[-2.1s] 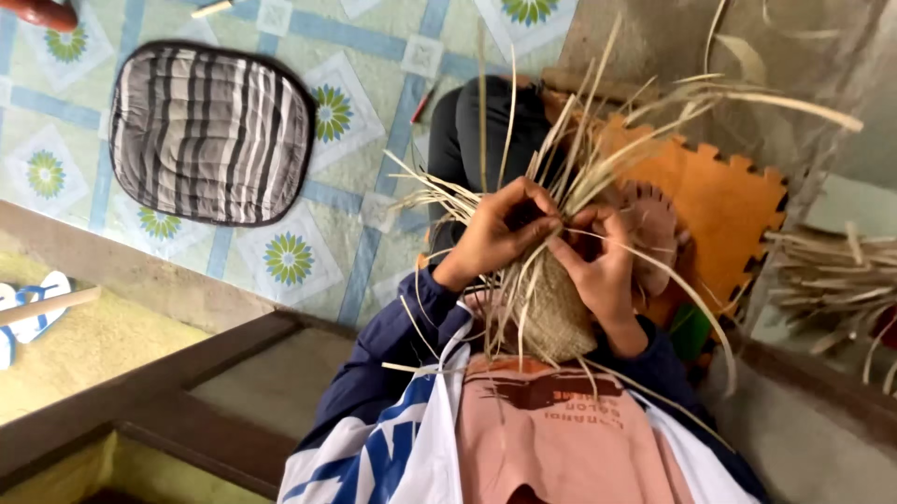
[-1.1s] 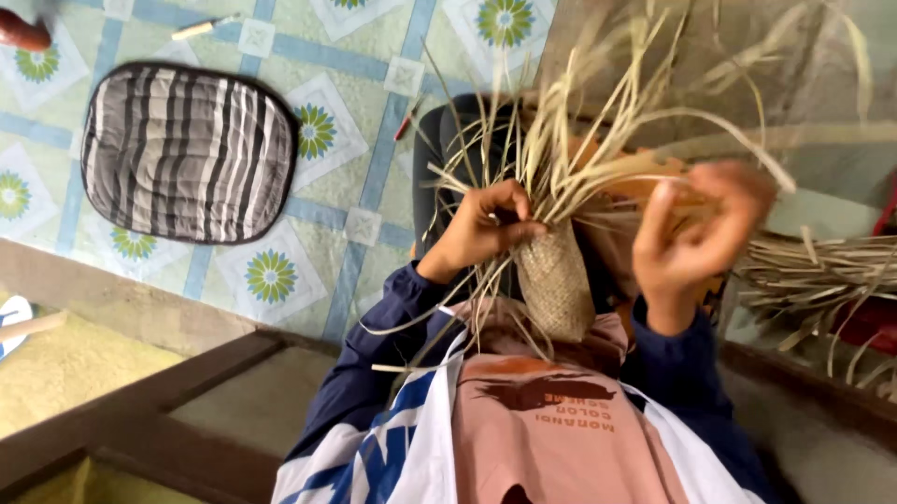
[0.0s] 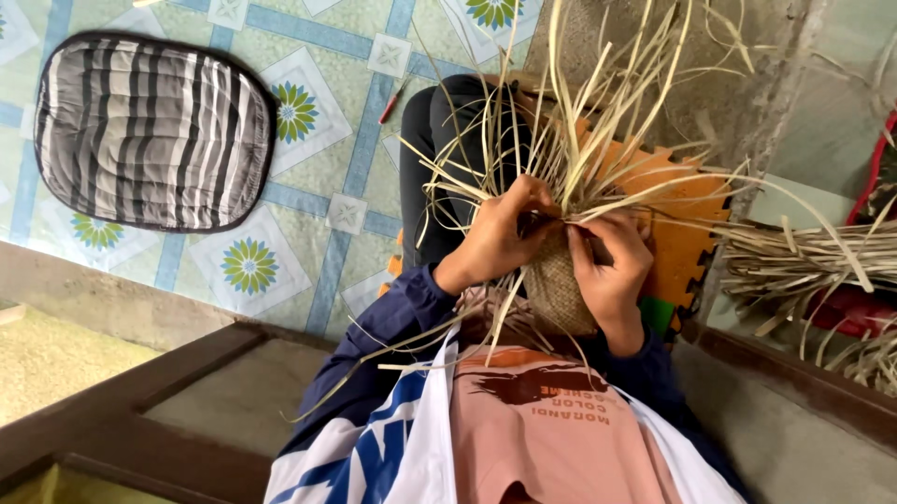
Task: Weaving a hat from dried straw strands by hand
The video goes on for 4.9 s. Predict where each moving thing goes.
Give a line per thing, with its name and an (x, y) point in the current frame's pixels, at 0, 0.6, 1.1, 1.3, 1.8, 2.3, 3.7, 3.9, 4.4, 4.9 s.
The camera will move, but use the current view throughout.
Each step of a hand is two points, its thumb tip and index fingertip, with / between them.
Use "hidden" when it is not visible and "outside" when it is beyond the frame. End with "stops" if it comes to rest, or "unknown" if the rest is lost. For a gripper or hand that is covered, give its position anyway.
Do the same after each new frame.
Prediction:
left hand: (555, 224)/(548, 201) (563, 224)/(567, 217) (566, 226)/(568, 213) (564, 237)/(561, 222) (570, 225)/(570, 219) (571, 233)/(578, 225) (569, 224)/(568, 215) (559, 231)/(573, 190) (555, 233)/(572, 191) (558, 221)/(562, 191)
right hand: (571, 223)/(571, 218) (575, 222)/(575, 213) (579, 217)/(586, 228) (568, 226)/(585, 231) (578, 215)/(590, 225) (556, 222)/(567, 221) (575, 226)/(577, 216) (576, 224)/(574, 216) (573, 239)/(572, 233) (573, 228)/(570, 228)

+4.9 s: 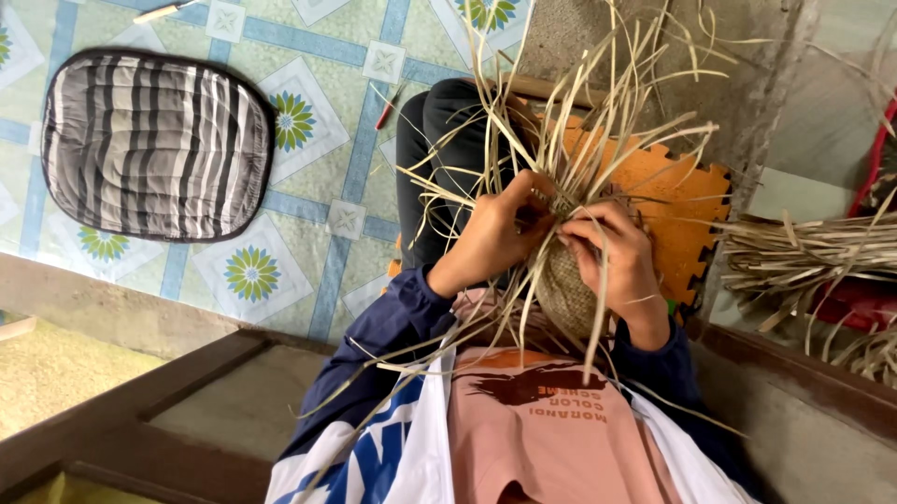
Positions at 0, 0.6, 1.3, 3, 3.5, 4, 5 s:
partly woven straw piece with loose strands: (562, 269) (565, 267) (564, 265) (561, 271) (573, 262) (567, 252) (546, 252)
left hand: (549, 220)/(552, 190) (554, 227)/(552, 226) (551, 222)/(544, 190) (541, 230)/(548, 225) (549, 219)/(558, 218) (548, 217)/(549, 222) (535, 218)/(535, 218)
right hand: (565, 227)/(561, 227) (558, 221)/(577, 211) (576, 205)/(577, 209) (577, 232)/(577, 202) unknown

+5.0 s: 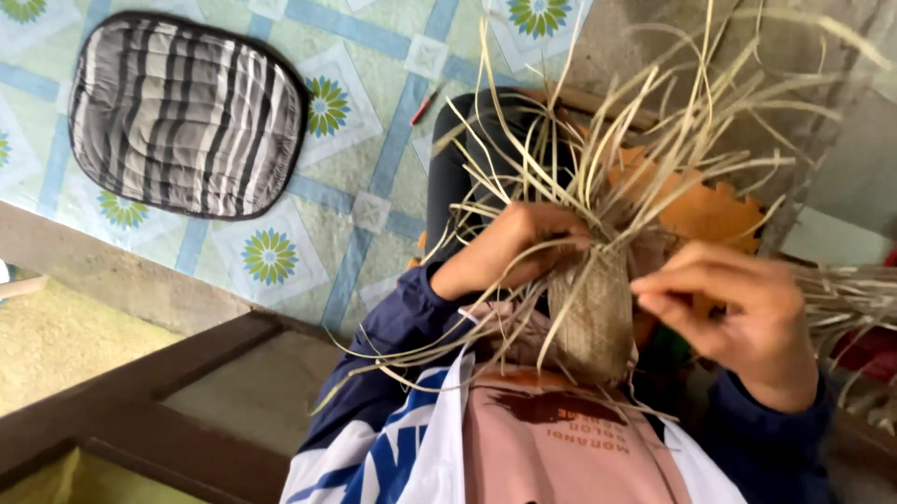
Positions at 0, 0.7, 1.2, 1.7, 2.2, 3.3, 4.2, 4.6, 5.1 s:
left hand: (583, 250)/(582, 248) (590, 255)/(594, 257) (602, 264)/(611, 271) (597, 265)/(608, 263) (577, 260)/(592, 249) (592, 240)/(590, 232) (608, 253)/(604, 244) (590, 248)/(603, 235) (581, 247)/(590, 235)
right hand: (637, 307)/(634, 291) (590, 257)/(606, 243) (608, 259)/(619, 261) (599, 261)/(620, 259) (603, 255)/(611, 249) (601, 241)/(607, 242) (635, 212)/(639, 209) (613, 232)/(629, 216) (594, 239)/(607, 237)

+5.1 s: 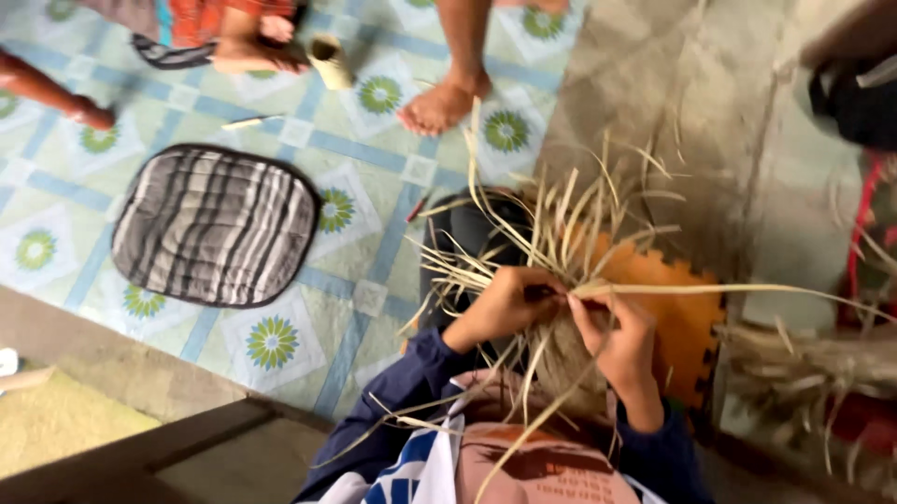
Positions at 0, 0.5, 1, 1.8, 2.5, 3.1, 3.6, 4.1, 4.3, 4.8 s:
right hand: (566, 301)/(577, 299) (584, 297)/(591, 292) (545, 269)/(551, 255) (584, 299)/(592, 286) (581, 304)/(589, 307) (577, 303)/(579, 299) (567, 321)/(562, 321) (556, 329)/(566, 313) (567, 319)/(566, 314) (577, 314)/(589, 310)

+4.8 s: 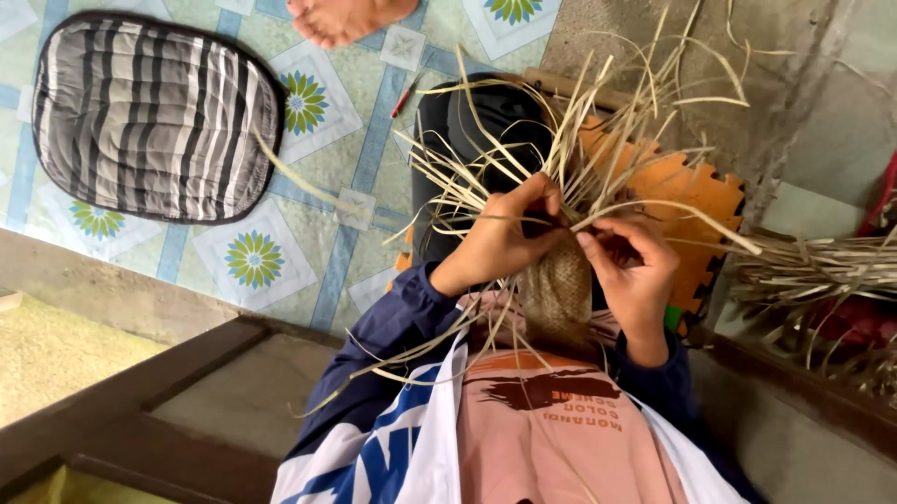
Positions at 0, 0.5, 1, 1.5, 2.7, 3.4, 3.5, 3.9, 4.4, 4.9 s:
partly woven straw piece with loose strands: (558, 269) (552, 273) (567, 276) (562, 282) (567, 281) (563, 284) (564, 286) (565, 284) (575, 277) (567, 277)
left hand: (567, 236)/(558, 211) (564, 227)/(550, 210) (571, 235)/(564, 228) (567, 241)/(566, 247) (578, 252)/(572, 261) (571, 247)/(563, 251) (571, 247)/(568, 248) (555, 233)/(569, 232) (561, 236)/(570, 218) (561, 234)/(558, 232)
right hand: (581, 229)/(595, 224) (560, 250)/(561, 249) (587, 230)/(579, 226) (591, 245)/(589, 238) (568, 237)/(576, 231) (569, 258)/(577, 244) (568, 260)/(578, 244) (568, 246)/(581, 236) (693, 158)/(720, 161) (549, 220)/(545, 212)

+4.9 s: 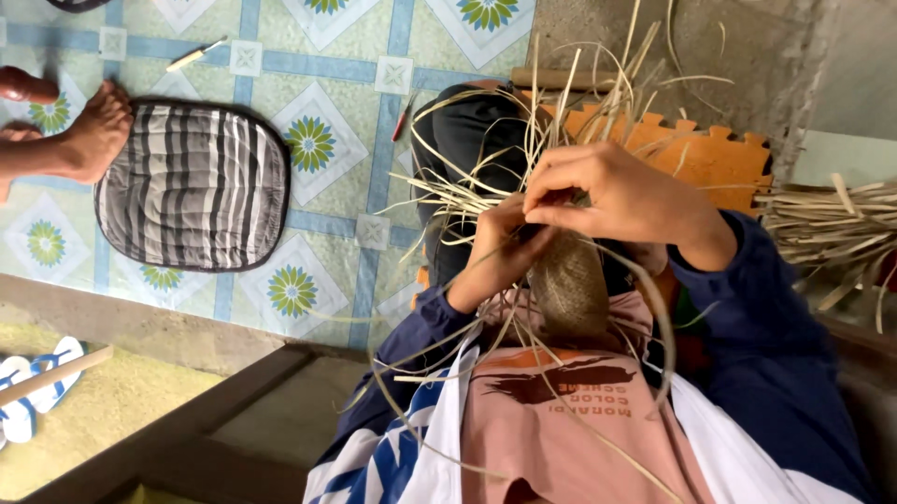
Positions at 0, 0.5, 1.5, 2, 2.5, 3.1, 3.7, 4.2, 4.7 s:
left hand: (557, 224)/(554, 222) (551, 221)/(552, 215) (554, 225)/(548, 217) (554, 229)/(547, 204) (556, 235)/(554, 213) (553, 228)/(543, 216) (556, 228)/(541, 216) (559, 232)/(547, 218) (556, 233)/(556, 242)
right hand: (533, 214)/(527, 207) (573, 212)/(571, 207) (560, 243)/(564, 243) (560, 241)/(559, 233) (579, 219)/(572, 220) (568, 223)/(579, 213) (568, 236)/(564, 237) (577, 244)/(572, 239) (579, 233)/(577, 228)

